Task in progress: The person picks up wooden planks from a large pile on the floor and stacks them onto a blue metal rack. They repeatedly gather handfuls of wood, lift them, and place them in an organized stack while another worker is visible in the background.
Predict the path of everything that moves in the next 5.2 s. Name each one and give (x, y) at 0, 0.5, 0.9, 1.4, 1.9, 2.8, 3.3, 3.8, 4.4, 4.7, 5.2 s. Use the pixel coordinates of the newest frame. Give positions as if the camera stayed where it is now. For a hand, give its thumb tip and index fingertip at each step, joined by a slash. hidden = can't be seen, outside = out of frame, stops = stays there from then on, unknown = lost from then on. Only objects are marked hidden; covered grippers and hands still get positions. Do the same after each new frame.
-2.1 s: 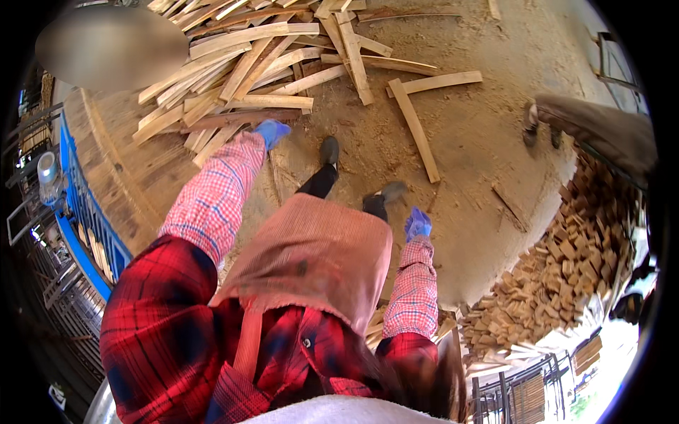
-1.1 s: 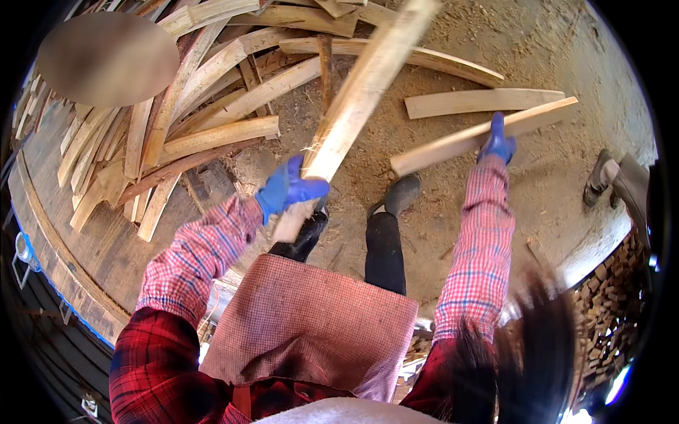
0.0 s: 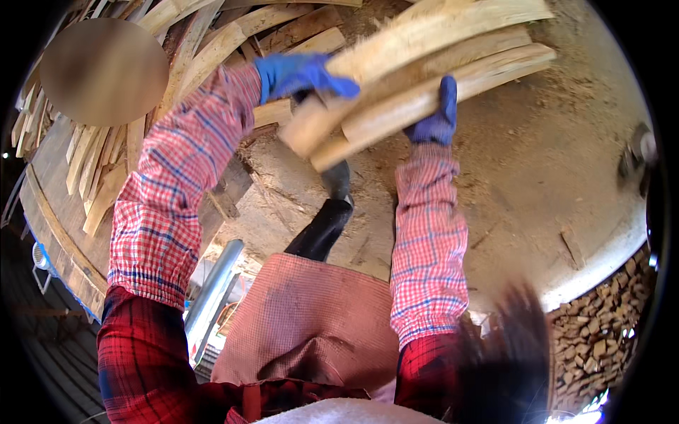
bundle of pale curved planks: (424, 85) (384, 297) (428, 411) outside hidden hidden hidden hidden hidden hidden hidden
left hand: (360, 95)/(360, 83) (341, 317)/(342, 292) (373, 400)/(384, 372) outside outside (168, 307)/(175, 310) (105, 322)/(117, 325) (75, 306)/(90, 310) (70, 329)/(80, 334) (70, 309)/(84, 301) (49, 340)/(63, 318)
right hand: (451, 82)/(427, 72) (404, 250)/(375, 230) (418, 380)/(429, 337) outside (461, 393)/(460, 385) (542, 396)/(553, 334) unknown

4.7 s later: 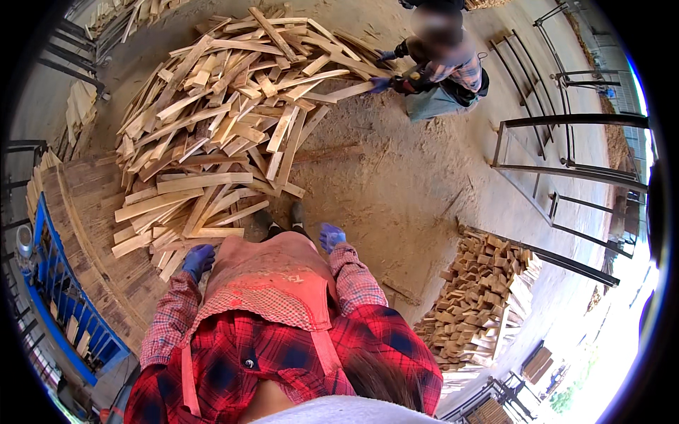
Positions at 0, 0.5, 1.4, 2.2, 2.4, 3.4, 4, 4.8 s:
single pale wooden plank: (282, 128) (282, 128) (282, 128) (282, 128) (282, 128) (281, 232) (264, 411) hidden
left hand: (211, 246)/(213, 248) (214, 243)/(216, 243) (220, 244)/(222, 249) (237, 227)/(240, 230) (230, 200)/(233, 201) (285, 245)/(293, 241) (273, 396)/(274, 392) (236, 252)/(233, 253)
right hand: (323, 223)/(320, 226) (319, 217)/(317, 222) (331, 208)/(333, 213) (279, 157)/(283, 162) (274, 149)/(279, 159) (297, 263)/(298, 264) (295, 249)/(297, 247) (297, 203)/(301, 206)

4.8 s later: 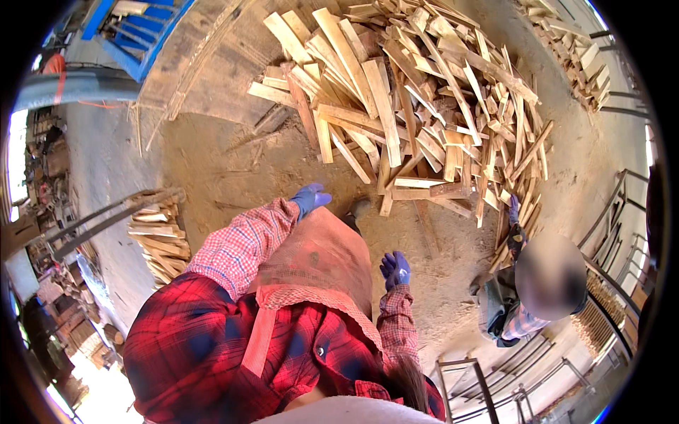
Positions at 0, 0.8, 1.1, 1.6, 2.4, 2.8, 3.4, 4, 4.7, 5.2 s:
bundle of planks with a reddish bark slat: hidden (354, 115) (341, 99) (329, 114) (313, 141) (315, 165) (273, 214) (292, 208) (325, 310) (265, 358)
short pale wooden plank: hidden hidden hidden (352, 136) (352, 165) (356, 181) (303, 232) (358, 224) stops
left hand: (329, 198)/(322, 189) (365, 90)/(380, 75) (360, 72)/(369, 55) (348, 93)/(356, 69) (358, 117)/(348, 121) (345, 150)/(342, 149) (305, 213)/(303, 214) (314, 221)/(310, 217) (296, 338)/(305, 333) (236, 378)/(245, 376)
right hand: (399, 253)/(393, 253) (360, 126)/(351, 119) (349, 113)/(342, 108) (360, 130)/(351, 120) (353, 158)/(347, 151) (354, 179)/(349, 172) (303, 239)/(301, 224) (311, 233)/(308, 222) (291, 340)/(304, 332) (229, 374)/(245, 374)

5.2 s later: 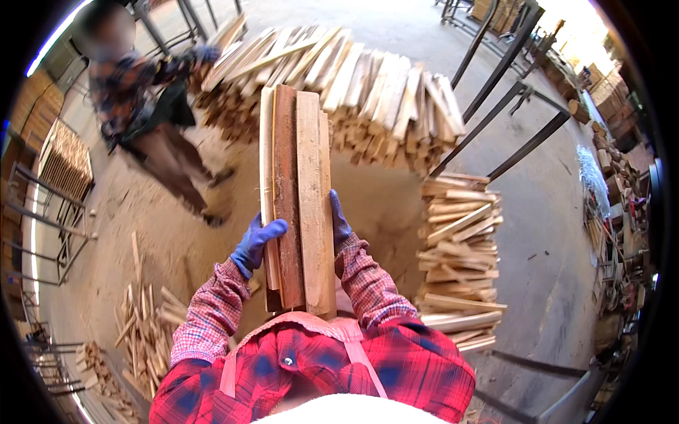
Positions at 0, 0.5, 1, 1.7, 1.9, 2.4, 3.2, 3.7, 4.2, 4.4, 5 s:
bundle of planks with a reddish bark slat: (297, 199) (425, 85) (425, 85) hidden hidden hidden hidden hidden hidden hidden hidden
long curved pale plank: hidden hidden hidden hidden hidden hidden hidden hidden (246, 418) (243, 413) (248, 402)
left hand: (285, 222)/(285, 209) (430, 58)/(404, 40) (245, 310)/(247, 314) (290, 382)/(297, 381) (274, 375)/(282, 374) (245, 393)/(253, 392) (256, 407)/(251, 403) (263, 409)/(258, 407) outside outside (263, 419)/(257, 418)
right hand: (334, 190)/(305, 193) (467, 100)/(466, 104) (306, 196)/(305, 200) (264, 267)/(274, 267) (251, 259)/(262, 257) (207, 337)/(214, 334) (270, 376)/(279, 373) (259, 372)/(270, 373) (250, 393)/(259, 392) stops

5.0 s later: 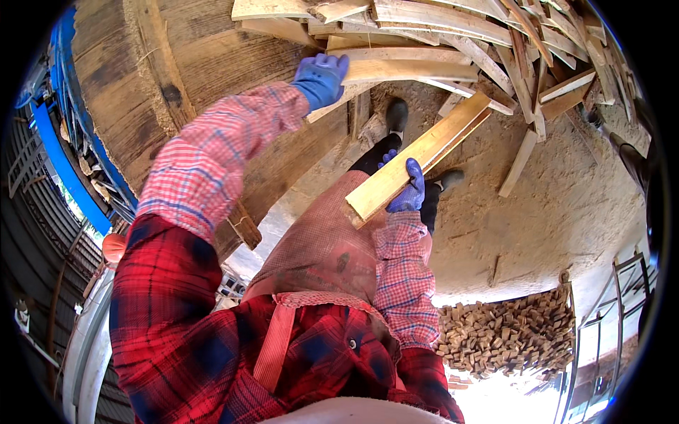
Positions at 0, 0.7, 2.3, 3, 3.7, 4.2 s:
small bundle of yellowish planks: (420, 157) (427, 199) hidden hidden hidden hidden
long curved pale plank: (393, 71) (434, 128) hidden hidden hidden hidden
left hand: (336, 76)/(343, 56) (385, 172)/(380, 152) (448, 314)/(455, 299) (332, 199)/(328, 202) outside outside
right hand: (410, 163)/(397, 153) (422, 210)/(409, 199) (456, 326)/(459, 315) (418, 294)/(421, 280) (428, 96)/(417, 96) (438, 30)/(407, 37)

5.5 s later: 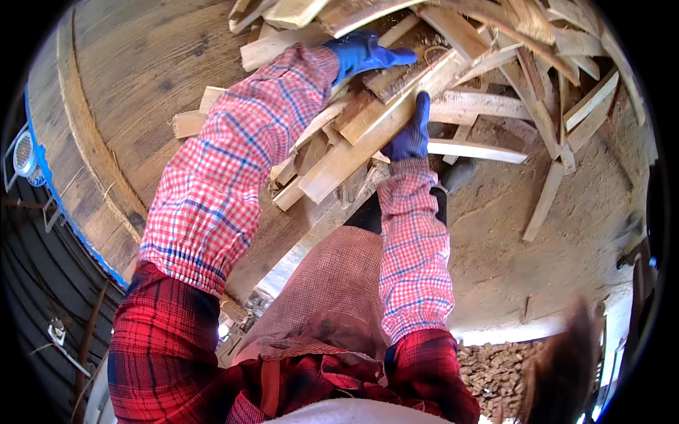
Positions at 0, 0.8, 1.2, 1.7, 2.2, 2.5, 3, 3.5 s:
bundle of planks with a rough brown slat: (387, 111) (439, 191) (409, 239) (397, 337) (445, 303) (444, 336) outside hidden
left hand: (406, 69)/(380, 41) (472, 137)/(441, 115) (420, 217)/(422, 198) (405, 328)/(408, 316) (451, 303)/(447, 299) (445, 348)/(444, 340) outside (416, 417)/(433, 414)
right hand: (424, 99)/(397, 86) (466, 186)/(454, 161) (423, 253)/(420, 234) (402, 351)/(396, 335) (451, 314)/(446, 301) (439, 339)/(438, 327) outside (461, 369)/(464, 358)

